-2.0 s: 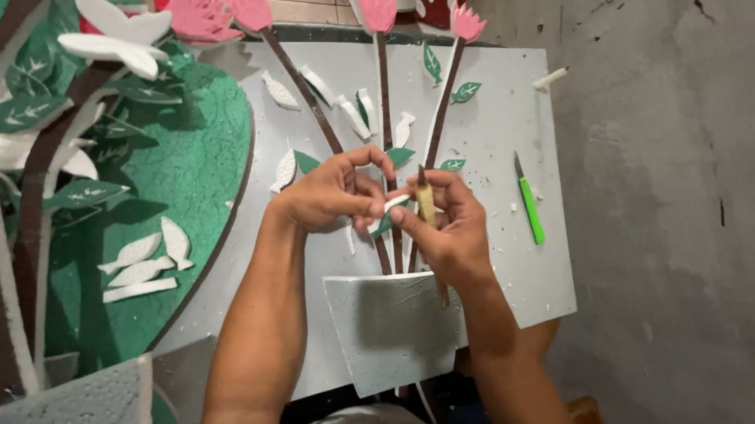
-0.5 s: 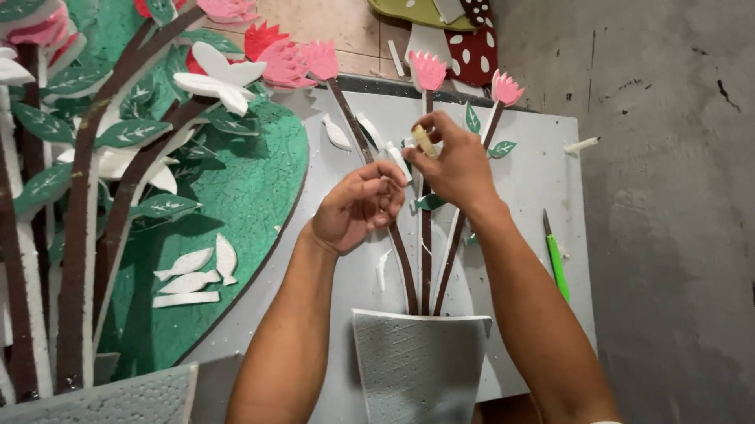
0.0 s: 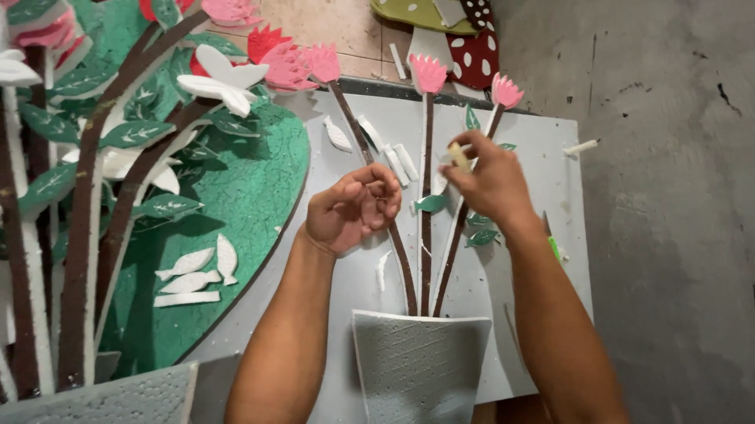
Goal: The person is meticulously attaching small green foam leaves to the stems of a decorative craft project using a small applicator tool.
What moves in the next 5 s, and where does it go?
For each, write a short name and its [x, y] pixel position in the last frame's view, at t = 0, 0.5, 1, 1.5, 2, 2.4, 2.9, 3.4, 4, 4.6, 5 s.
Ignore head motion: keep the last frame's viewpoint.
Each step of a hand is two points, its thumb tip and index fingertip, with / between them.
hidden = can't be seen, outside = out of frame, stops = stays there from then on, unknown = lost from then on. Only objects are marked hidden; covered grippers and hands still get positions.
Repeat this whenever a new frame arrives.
wooden-handled carving knife: [461, 161] [481, 174] [466, 190] [438, 233] [482, 280] [449, 283] [430, 267] [427, 268] [428, 271] [429, 276] [433, 279]
green and white foam leaf: [440, 180] [440, 180] [419, 197] [405, 200] [411, 206] [407, 211] [407, 215] [410, 217] stops
left hand: [357, 185]/[398, 185] [355, 192]/[399, 190] [409, 203]/[408, 174] [398, 202]/[407, 186] [406, 220]/[411, 177] [403, 227]/[411, 192] [403, 225]/[416, 200] stops
right hand: [443, 174]/[448, 149] [450, 157]/[459, 134] [425, 177]/[445, 145] [404, 223]/[414, 199] [481, 255]/[467, 214] [443, 265]/[436, 226] [422, 255]/[421, 226] [420, 255]/[420, 225] [423, 252]/[420, 225] [419, 254]/[423, 218] [420, 257]/[422, 217]

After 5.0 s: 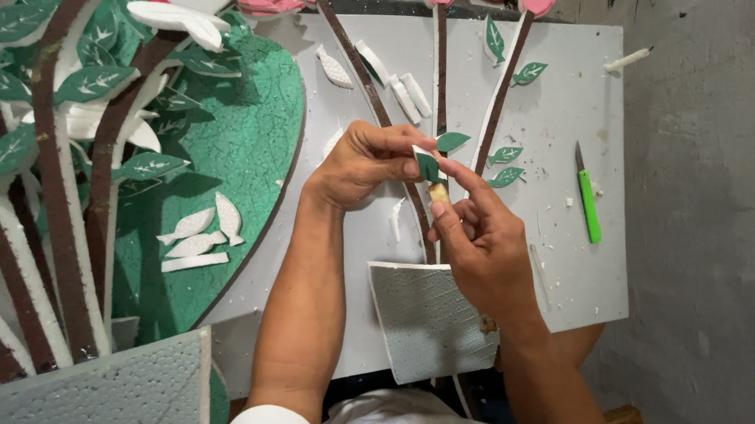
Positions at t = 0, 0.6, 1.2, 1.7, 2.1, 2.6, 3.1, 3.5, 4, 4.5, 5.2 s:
wooden-handled carving knife: [453, 230] [457, 244] [449, 229] [449, 233] [458, 246] [459, 253] [470, 242] [468, 238] [468, 244] [466, 249] [464, 255]
right hand: [438, 205]/[438, 160] [443, 211]/[439, 161] [442, 204]/[444, 155] [438, 200]/[437, 153] [442, 210]/[439, 158] [447, 212]/[440, 160] [456, 189]/[444, 174] [455, 186]/[444, 173] [451, 188]/[439, 175] [448, 193]/[439, 181] [445, 198]/[438, 189]

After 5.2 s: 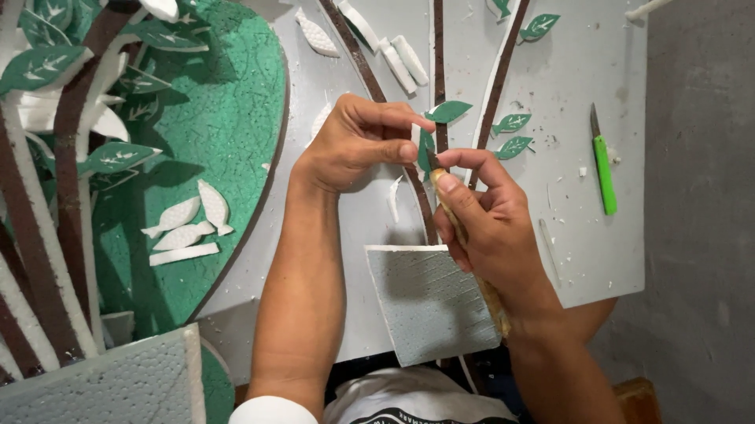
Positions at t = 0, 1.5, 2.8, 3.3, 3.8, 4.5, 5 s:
wooden-handled carving knife: [465, 239] [444, 217] [463, 242] [467, 241] [475, 247] [461, 230] [471, 247]

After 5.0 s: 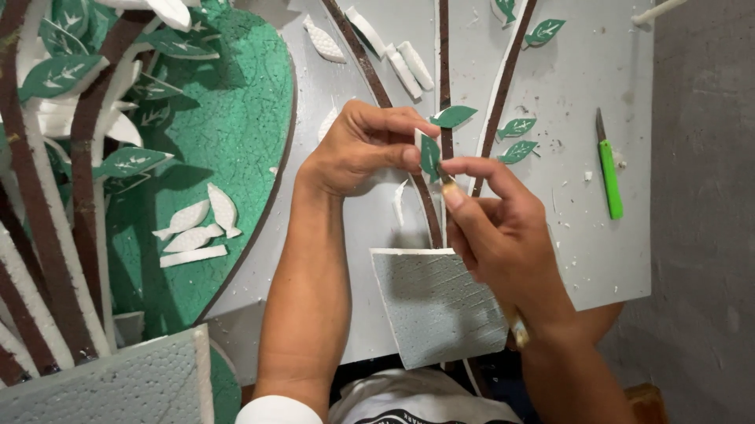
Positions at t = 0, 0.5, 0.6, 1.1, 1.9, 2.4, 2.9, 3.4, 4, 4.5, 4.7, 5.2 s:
wooden-handled carving knife: [477, 250] [478, 239] [478, 240] [480, 241] [504, 245] [464, 244] [463, 242] [467, 247] [465, 244] [468, 246] [471, 250] [476, 241]
right hand: [452, 192]/[439, 172] [453, 179]/[438, 164] [453, 180]/[438, 165] [453, 180]/[440, 166] [460, 193]/[447, 187] [452, 196]/[439, 164] [449, 187]/[436, 159] [449, 189]/[438, 159] [450, 189]/[441, 162] [450, 190]/[441, 160] [449, 195]/[439, 163] [454, 182]/[442, 152]

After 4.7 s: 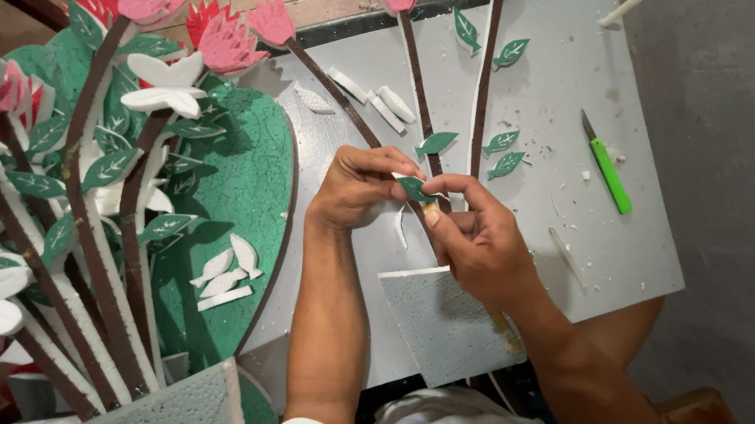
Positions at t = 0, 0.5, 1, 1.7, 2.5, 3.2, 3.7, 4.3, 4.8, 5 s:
wooden-handled carving knife: [465, 265] [467, 256] [466, 258] [460, 263] [469, 269] [452, 242] [446, 243] [455, 260] [464, 269] [462, 264]

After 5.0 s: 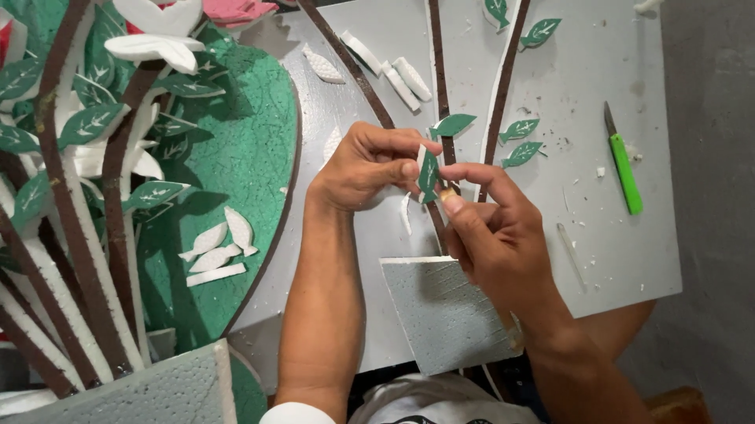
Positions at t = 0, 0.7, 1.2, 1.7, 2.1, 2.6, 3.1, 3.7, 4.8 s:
wooden-handled carving knife: [478, 257] [470, 254] [473, 259] [476, 262] [475, 253] [476, 262] [461, 259] [465, 247] [462, 245]
green and white foam leaf: [427, 172] [429, 172] [432, 173] [432, 174] [428, 169] [429, 168] [427, 160] stops
left hand: [422, 171]/[437, 144] [424, 172]/[436, 146] [428, 175]/[437, 148] [428, 174]/[437, 147] [425, 168]/[439, 142] [421, 166]/[432, 139] [418, 161]/[432, 134] stops
right hand: [456, 203]/[440, 172] [451, 200]/[436, 175] [447, 204]/[438, 176] [446, 210]/[437, 176] [456, 196]/[444, 168] [449, 208]/[437, 179] [442, 219]/[433, 164] [457, 189]/[446, 161] [453, 186]/[444, 155]

